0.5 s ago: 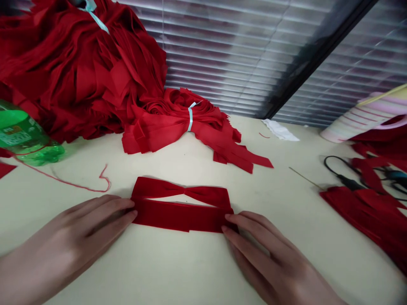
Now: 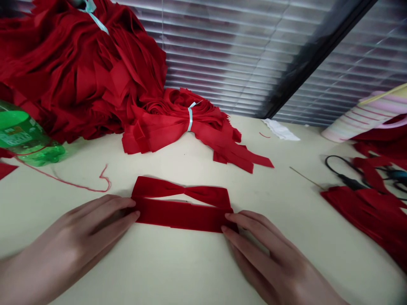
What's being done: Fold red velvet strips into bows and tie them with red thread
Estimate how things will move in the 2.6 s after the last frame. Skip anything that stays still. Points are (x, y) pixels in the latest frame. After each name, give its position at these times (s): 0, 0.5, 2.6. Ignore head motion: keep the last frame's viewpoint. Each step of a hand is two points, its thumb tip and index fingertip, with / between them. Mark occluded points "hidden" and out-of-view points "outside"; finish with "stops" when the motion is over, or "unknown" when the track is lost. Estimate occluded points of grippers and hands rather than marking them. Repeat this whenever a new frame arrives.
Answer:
right hand: (245, 247)/(224, 232) (244, 248)/(222, 231) (240, 240)/(226, 226)

